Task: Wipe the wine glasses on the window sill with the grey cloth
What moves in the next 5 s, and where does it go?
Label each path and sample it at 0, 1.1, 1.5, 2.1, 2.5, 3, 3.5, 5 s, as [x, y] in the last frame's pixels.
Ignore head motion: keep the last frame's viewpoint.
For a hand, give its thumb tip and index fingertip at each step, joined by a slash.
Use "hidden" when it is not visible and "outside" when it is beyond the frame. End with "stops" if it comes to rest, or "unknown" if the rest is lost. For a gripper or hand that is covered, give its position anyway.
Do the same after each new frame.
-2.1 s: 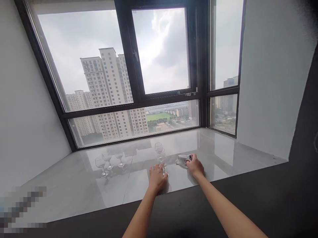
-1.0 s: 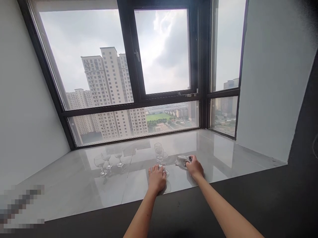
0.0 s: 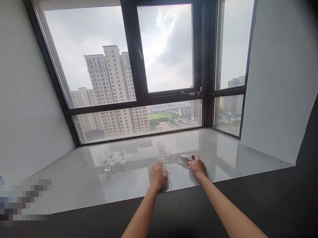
grey cloth: [185, 161] [185, 161] [186, 163] [186, 162] [186, 162] [186, 162] [174, 173] [138, 179]
clear wine glass: [104, 163] [109, 164] [144, 164] [145, 166] [146, 166] [145, 166] [137, 162] [131, 174]
left hand: [164, 171]/[164, 165] [113, 165]/[111, 165] [141, 168]/[142, 167] [142, 171]/[143, 169] [142, 171]/[143, 169] [141, 171]/[142, 170] [138, 167]/[138, 167] [128, 165]/[128, 169]
right hand: [192, 161]/[193, 157] [191, 161]/[193, 157] [191, 161]/[193, 157] [191, 160]/[194, 157] [191, 160]/[194, 157] [191, 160]/[194, 157] [176, 175]/[182, 166] [144, 173]/[144, 164]

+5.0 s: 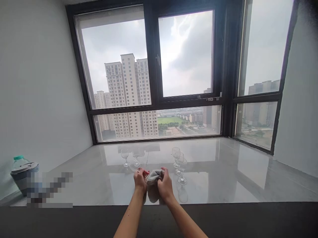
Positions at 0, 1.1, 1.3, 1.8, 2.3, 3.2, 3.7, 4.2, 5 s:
grey cloth: [154, 183] [205, 174] [204, 175] [205, 174] [207, 175] stops
clear wine glass: [148, 177] [154, 172] [162, 171] [166, 159] stops
clear wine glass: [137, 157] [137, 157] [137, 157] [137, 157] [137, 157] [139, 158] [147, 161] [147, 161] [145, 163]
left hand: [144, 167]/[144, 171] [156, 170]/[155, 170] [163, 172]/[162, 171] [168, 163]/[165, 162] [158, 166]/[157, 163] [143, 160]/[141, 162] [148, 167]/[147, 170] [148, 168]/[147, 171] [147, 169]/[146, 173]
right hand: [160, 178]/[160, 168] [215, 179]/[212, 170] [215, 179]/[212, 171] [215, 178]/[214, 170] [217, 179]/[216, 171] stops

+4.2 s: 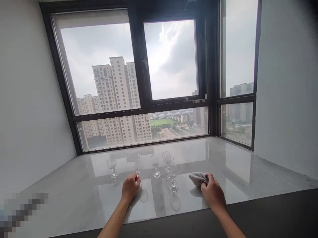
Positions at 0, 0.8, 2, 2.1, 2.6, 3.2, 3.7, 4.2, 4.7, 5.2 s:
left hand: [138, 177]/[137, 181] [136, 178]/[136, 182] [138, 181]/[138, 184] [138, 181]/[138, 184] [138, 181]/[138, 184] [140, 182]/[139, 185] [141, 182]/[140, 186] stops

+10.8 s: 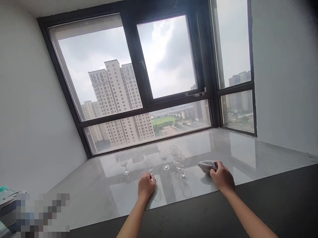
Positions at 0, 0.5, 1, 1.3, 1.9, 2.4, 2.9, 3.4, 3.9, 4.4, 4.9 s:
left hand: [153, 177]/[151, 180] [153, 177]/[152, 180] [152, 177]/[151, 181] [153, 177]/[151, 180] [152, 177]/[151, 181] [152, 177]/[151, 181] [152, 177]/[151, 181] [151, 178]/[151, 181] [143, 189]/[144, 183] [122, 203]/[122, 194] [124, 203]/[122, 194]

